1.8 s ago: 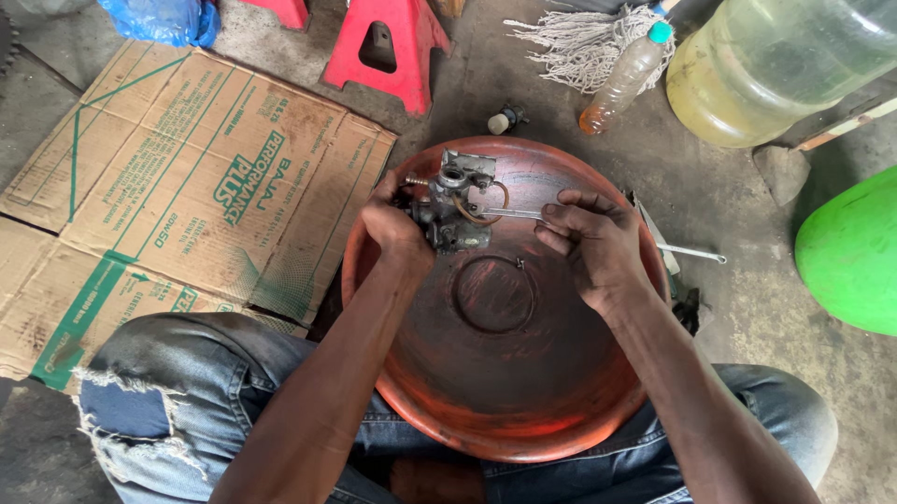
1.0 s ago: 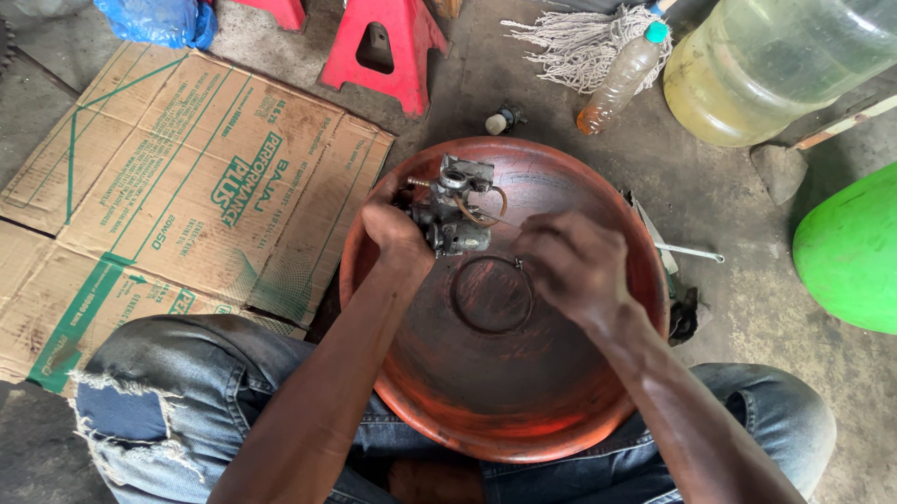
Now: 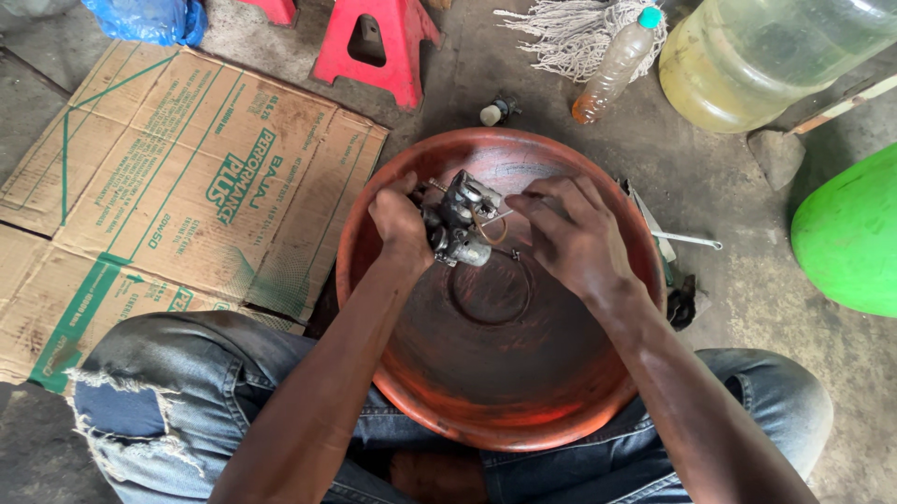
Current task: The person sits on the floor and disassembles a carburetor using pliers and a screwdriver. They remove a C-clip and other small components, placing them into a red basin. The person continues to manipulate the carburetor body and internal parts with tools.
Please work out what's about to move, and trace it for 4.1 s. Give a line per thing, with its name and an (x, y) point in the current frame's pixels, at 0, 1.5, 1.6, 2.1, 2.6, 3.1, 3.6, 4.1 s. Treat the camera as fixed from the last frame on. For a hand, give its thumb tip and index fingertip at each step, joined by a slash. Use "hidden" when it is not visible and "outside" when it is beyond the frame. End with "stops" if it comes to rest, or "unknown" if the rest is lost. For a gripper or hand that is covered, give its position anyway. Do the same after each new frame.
small silver wrench: (499, 217) (531, 286) (529, 288) (541, 276) (504, 275) stops
red-handled pliers: hidden hidden hidden hidden hidden hidden (629, 190) (550, 276)
left hand: (409, 179)/(418, 184) (429, 167)/(426, 186) (426, 168)/(423, 176) (425, 167)/(421, 184) (434, 171)/(428, 192) (433, 168)/(428, 193) (441, 164)/(430, 190) (442, 160)/(428, 181)
right hand: (530, 230)/(512, 203) (494, 237)/(488, 243) (495, 240)/(490, 246) (504, 227)/(496, 233) (640, 241)/(637, 221) (661, 190)/(673, 226) (670, 254)/(625, 204) (585, 323)/(555, 306)

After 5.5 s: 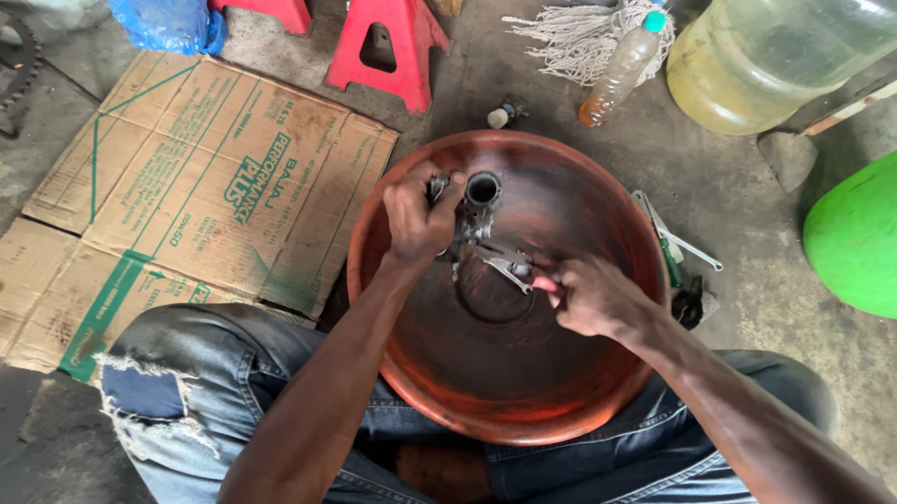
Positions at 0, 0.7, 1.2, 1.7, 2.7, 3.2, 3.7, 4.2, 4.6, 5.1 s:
metal carburetor: (469, 213) (469, 207) (469, 200) (467, 213) (450, 190) (446, 187) (448, 199) (443, 191) (419, 170) (451, 210)
red-handled pliers: (533, 273) (531, 263) (535, 251) (525, 279) (547, 252) (556, 236) (549, 256) (548, 244) (570, 231) (592, 215)
brown curved C-clip: hidden hidden hidden hidden (492, 210) (480, 228) (498, 230) (515, 232) (530, 234) (530, 234)
left hand: (458, 177)/(443, 194) (450, 162)/(439, 186) (442, 156)/(435, 175) (435, 155)/(427, 178) (403, 120)/(406, 140) (388, 123)/(395, 133) (398, 132)/(406, 136) (388, 133)/(400, 153) (360, 97)/(363, 129) (417, 142)/(416, 165)
right hand: (560, 298)/(541, 281) (564, 293)/(551, 281) (560, 288)/(540, 262) (547, 312)/(535, 298) (585, 289)/(553, 267) (584, 265)/(549, 238) (559, 297)/(554, 291) (566, 271)/(565, 264) (594, 256)/(569, 238) (597, 255)/(579, 232)

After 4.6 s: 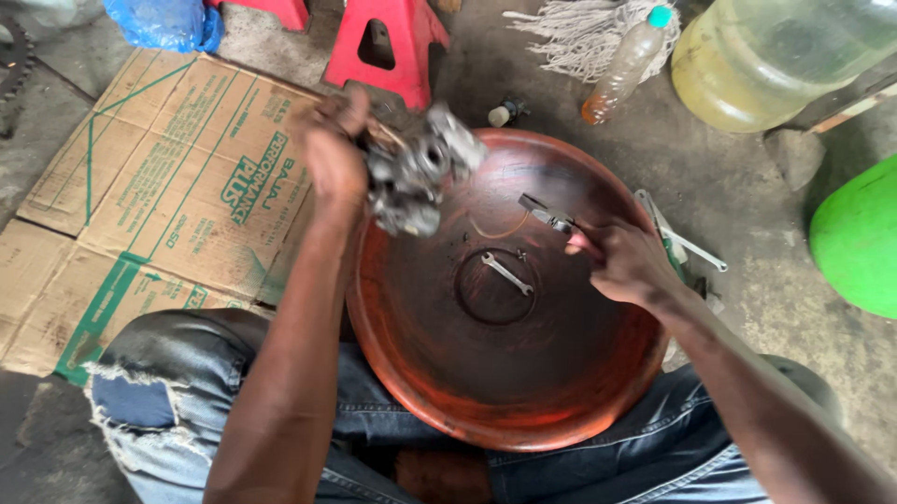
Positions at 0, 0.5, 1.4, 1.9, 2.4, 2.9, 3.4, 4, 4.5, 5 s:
metal carburetor: (418, 171) (450, 211) (460, 204) (465, 201) (457, 193) (460, 198) (443, 190) (468, 209) (459, 227) (479, 256)
red-handled pliers: (572, 232) (595, 216) (527, 282) (526, 283) (526, 253) (551, 227) (564, 261) (536, 279) (577, 246) (665, 186)
left hand: (356, 96)/(360, 129) (415, 142)/(414, 166) (411, 141)/(414, 165) (404, 144)/(411, 163) (404, 143)/(402, 175) (391, 162)/(409, 152) (384, 140)/(379, 158) (430, 145)/(432, 168) (448, 164)/(442, 178) (495, 211)/(480, 212)
right hand: (597, 258)/(571, 240) (599, 258)/(581, 234) (564, 336)/(515, 305) (556, 343)/(526, 317) (538, 296)/(526, 264) (568, 239)/(559, 199) (577, 306)/(541, 266) (560, 332)/(520, 283) (605, 289)/(578, 248) (655, 199)/(653, 195)

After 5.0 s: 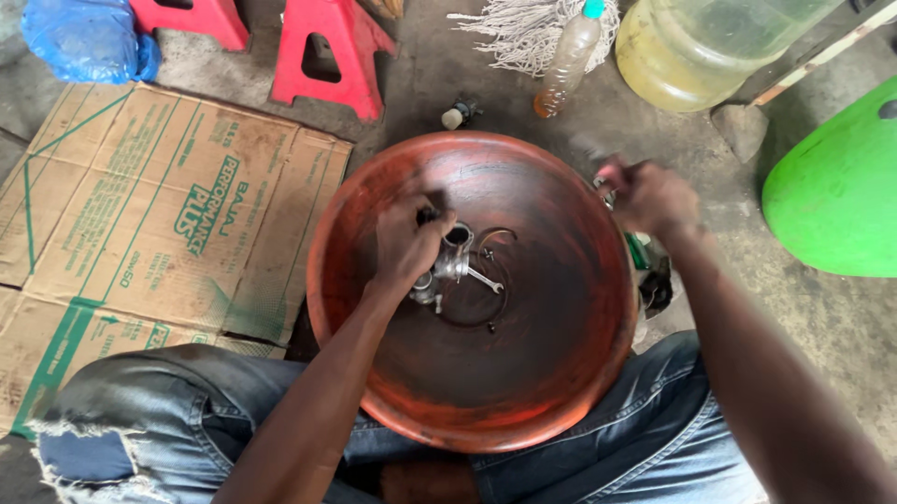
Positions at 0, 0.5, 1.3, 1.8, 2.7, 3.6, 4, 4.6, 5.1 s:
metal carburetor: (443, 260) (448, 248) (429, 275) stops
red-handled pliers: (617, 172) (635, 205) (470, 185) (533, 179) (508, 197) (497, 211) (469, 202) (420, 175) (490, 185)
green-handled screwdriver: (638, 252) (642, 253) (464, 218) (408, 178) (375, 192) (374, 189) (388, 196) (416, 213) (393, 194)
left hand: (452, 215)/(438, 217) (438, 212)/(420, 205) (466, 235)/(467, 229) (409, 192)/(407, 165) (397, 192)/(395, 182) (404, 193)/(393, 182) (421, 203)/(411, 191) (443, 226)/(437, 205) (424, 204)/(419, 190)
right hand: (608, 185)/(606, 182) (621, 218)/(645, 218) (502, 227)/(477, 191) (526, 205)/(521, 197) (504, 220)/(506, 220) (502, 269)/(485, 220) (486, 234)/(487, 196) (475, 202)/(434, 151) (500, 236)/(505, 198)

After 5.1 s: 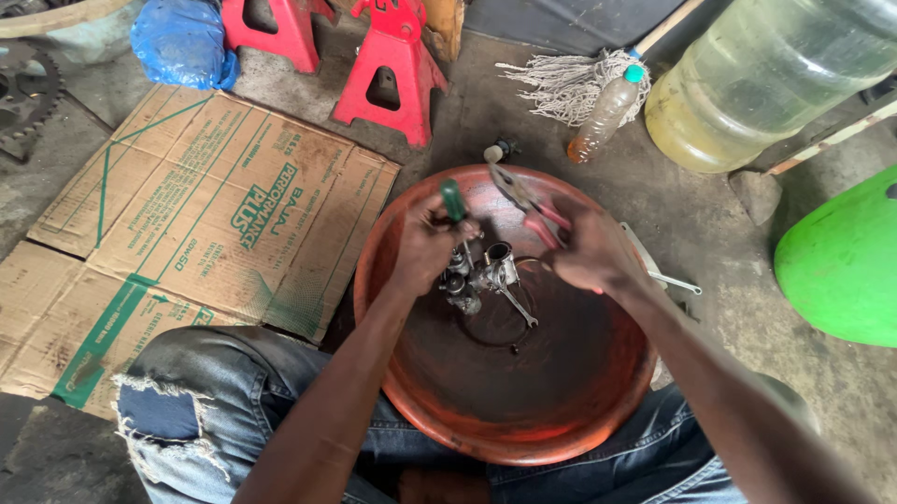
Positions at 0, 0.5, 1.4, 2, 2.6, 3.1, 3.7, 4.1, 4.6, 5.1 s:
red-handled pliers: (537, 214) (557, 232) (539, 213) (571, 195) (576, 203) (583, 207) (577, 233) (571, 223) (487, 140) (485, 141)
green-handled screwdriver: (455, 211) (467, 216) (494, 223) (483, 220) (501, 240) (510, 251) (457, 213) (458, 217) (458, 235) (479, 238)
left hand: (472, 225)/(470, 211) (483, 231)/(482, 219) (502, 240)/(500, 227) (501, 240)/(504, 217) (516, 261)/(518, 249) (514, 268)/(518, 251) (474, 226)/(472, 219) (474, 230)/(475, 224) (484, 247)/(478, 238) (502, 249)/(496, 244)
right hand: (542, 260)/(549, 227) (561, 283)/(561, 245) (567, 246)/(570, 217) (595, 250)/(589, 184) (588, 258)/(591, 203) (609, 275)/(611, 222) (574, 283)/(592, 232) (566, 278)/(584, 235) (517, 203)/(518, 129) (546, 201)/(527, 135)

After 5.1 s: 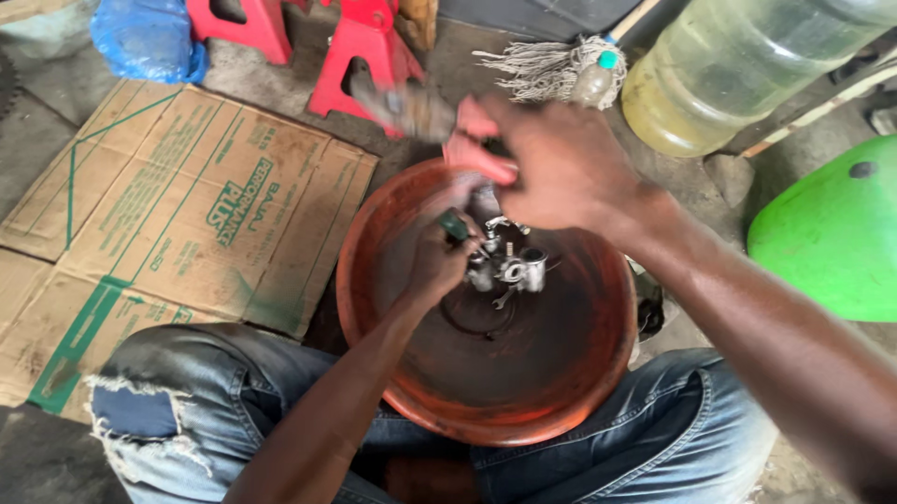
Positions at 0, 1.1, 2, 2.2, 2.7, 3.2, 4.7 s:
metal carburetor: (505, 267) (501, 272) (486, 279) (469, 291) (484, 299) (480, 306) (480, 306)
red-handled pliers: (455, 130) (533, 227) (569, 204) (562, 209) (557, 217) (551, 219) (517, 288)
green-handled screwdriver: (457, 228) (470, 224) (479, 238) (456, 260) (474, 263) (502, 237) (471, 259)
left hand: (481, 238)/(474, 234) (494, 256)/(481, 239) (474, 251)/(479, 225) (446, 274)/(453, 247) (480, 305)/(472, 263) (514, 261)/(515, 244) (479, 285)/(487, 273)
right hand: (518, 189)/(498, 124) (526, 265)/(523, 234) (552, 239)/(558, 206) (549, 247)/(556, 212) (547, 256)/(556, 232) (543, 259)/(558, 235) (557, 312)/(557, 292)

